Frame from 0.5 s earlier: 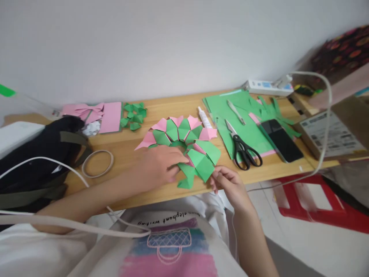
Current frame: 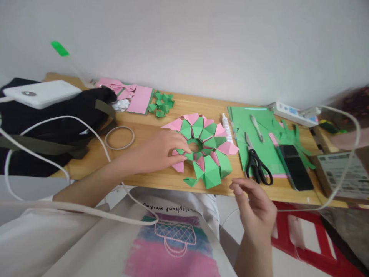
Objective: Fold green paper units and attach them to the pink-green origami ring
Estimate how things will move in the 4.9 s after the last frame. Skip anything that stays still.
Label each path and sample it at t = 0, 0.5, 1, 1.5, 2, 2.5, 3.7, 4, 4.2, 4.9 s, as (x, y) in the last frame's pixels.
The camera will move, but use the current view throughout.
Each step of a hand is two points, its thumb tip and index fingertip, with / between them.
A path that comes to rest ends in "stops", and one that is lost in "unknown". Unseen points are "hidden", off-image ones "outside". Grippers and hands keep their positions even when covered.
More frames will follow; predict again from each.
pink and green origami ring: (200, 148) (191, 151) (189, 147) (193, 144) (198, 140) (200, 138) (202, 140) (202, 143) stops
left hand: (186, 155)/(188, 159) (179, 174)/(185, 162) (176, 157)/(180, 159) (186, 157)/(190, 158) (186, 158)/(194, 158) (192, 156)/(198, 152) (142, 128)/(144, 125) (120, 115)/(117, 108) unknown
right hand: (233, 185)/(232, 181) (203, 174)/(199, 163) (205, 169)/(194, 161) (209, 169)/(200, 161) (214, 166)/(208, 159) (213, 165)/(211, 162) (203, 174)/(212, 164) (205, 183)/(218, 171) (216, 186)/(221, 179) (209, 187)/(209, 184)

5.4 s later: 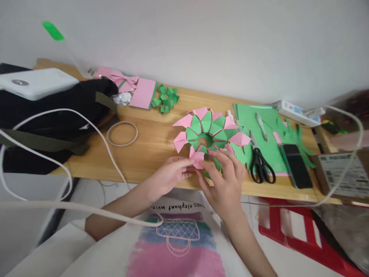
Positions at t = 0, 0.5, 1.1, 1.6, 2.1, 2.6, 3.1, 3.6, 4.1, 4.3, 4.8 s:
pink and green origami ring: (210, 142) (204, 138) (202, 137) stops
left hand: (196, 160)/(195, 164) (198, 161)/(198, 165) (198, 160)/(200, 160) (200, 161)/(202, 164) (199, 160)/(201, 167) (201, 163)/(203, 169) (203, 167)/(203, 170) stops

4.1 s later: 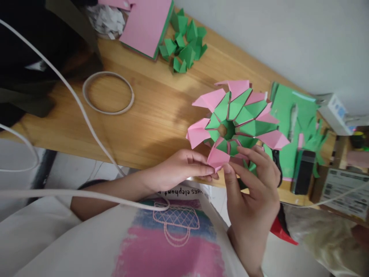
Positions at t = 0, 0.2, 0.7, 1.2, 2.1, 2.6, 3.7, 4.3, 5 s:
pink and green origami ring: (231, 130) (230, 130) (230, 129) (230, 129) (231, 129) (233, 131) (239, 135) stops
black-handled scissors: (277, 163) (277, 163) (277, 163) (277, 163) (277, 163) (277, 163) (277, 163) (277, 163) (267, 160)
left hand: (218, 172)/(221, 173) (218, 171)/(220, 173) (217, 171)/(219, 171) (222, 165)/(222, 166) (229, 168)/(220, 175) (226, 171)/(220, 174) (123, 115)/(124, 121) unknown
right hand: (225, 166)/(223, 166) (222, 164)/(220, 164) (223, 164)/(221, 164) (227, 161)/(225, 163) (223, 162)/(224, 164) (234, 159)/(232, 163) (289, 217)/(290, 209) unknown

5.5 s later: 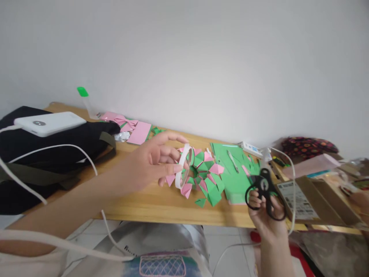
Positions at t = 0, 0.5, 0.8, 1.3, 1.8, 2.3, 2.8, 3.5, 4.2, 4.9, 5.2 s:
thin white tape roll: (184, 166) (179, 152) (179, 142) (183, 139) (179, 142) (131, 157) (127, 159) stops
black-handled scissors: (265, 187) (251, 175) (244, 168) (233, 155) (229, 153) (234, 181) (229, 179) stops
small piece of white tape: hidden hidden hidden hidden hidden hidden (194, 188) (197, 181) (191, 186) (187, 189) (186, 189)
left hand: (185, 167)/(187, 146) (182, 152)/(185, 133) (185, 140)/(186, 125) (186, 136)/(192, 122) (181, 136)/(186, 129) (143, 157)/(146, 156) (191, 185)/(198, 189) (186, 186)/(199, 177) (192, 190)/(195, 198) (189, 189)/(192, 196) (188, 188)/(192, 194)

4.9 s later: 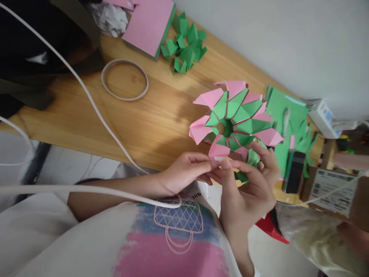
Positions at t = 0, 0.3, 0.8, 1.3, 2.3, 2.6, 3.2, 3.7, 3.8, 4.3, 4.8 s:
pink and green origami ring: (231, 129) (230, 129) (230, 128) (230, 128) (231, 128) (230, 128) (226, 127) (228, 132) (229, 134) (231, 131) (240, 130)
small piece of white tape: (219, 158) (217, 158) (217, 158) hidden hidden hidden (205, 152) (201, 153) (202, 153) (210, 127) (225, 123)
left hand: (225, 164)/(223, 170) (226, 163)/(224, 169) (224, 163)/(224, 170) (223, 159)/(224, 166) (218, 148)/(209, 160) (221, 151)/(213, 163) (210, 147)/(209, 165) (203, 163)/(202, 165) (204, 157)/(201, 161) (212, 128)/(207, 135) (229, 121)/(224, 125)
right hand: (223, 161)/(225, 164) (221, 160)/(223, 163) (221, 159)/(225, 162) (221, 159)/(229, 165) (231, 159)/(229, 156) (229, 153)/(227, 152) (223, 154)/(220, 153) (255, 193)/(251, 193) (264, 181)/(261, 180) (220, 142)/(205, 133) (231, 130)/(220, 122)

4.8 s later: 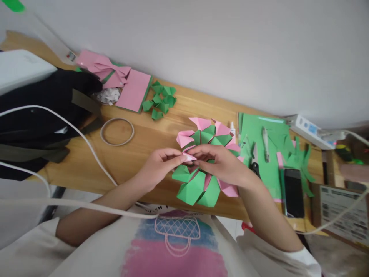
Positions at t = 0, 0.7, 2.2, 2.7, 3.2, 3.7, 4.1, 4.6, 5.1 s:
pink and green origami ring: (206, 160) (205, 167) (212, 163) (213, 164) (209, 164) (207, 168) (207, 166) (206, 166) (203, 167)
small piece of white tape: (190, 157) (191, 169) hidden hidden hidden hidden hidden (208, 170) hidden
left hand: (190, 157)/(190, 159) (192, 170)/(195, 172) unknown
right hand: (196, 162)/(185, 157) (201, 170)/(192, 165) (236, 197)/(213, 177) (232, 192)/(215, 184) (230, 192)/(211, 173) (225, 177)/(211, 171) (220, 176)/(209, 173) (222, 178)/(210, 174) (209, 171)/(202, 171)

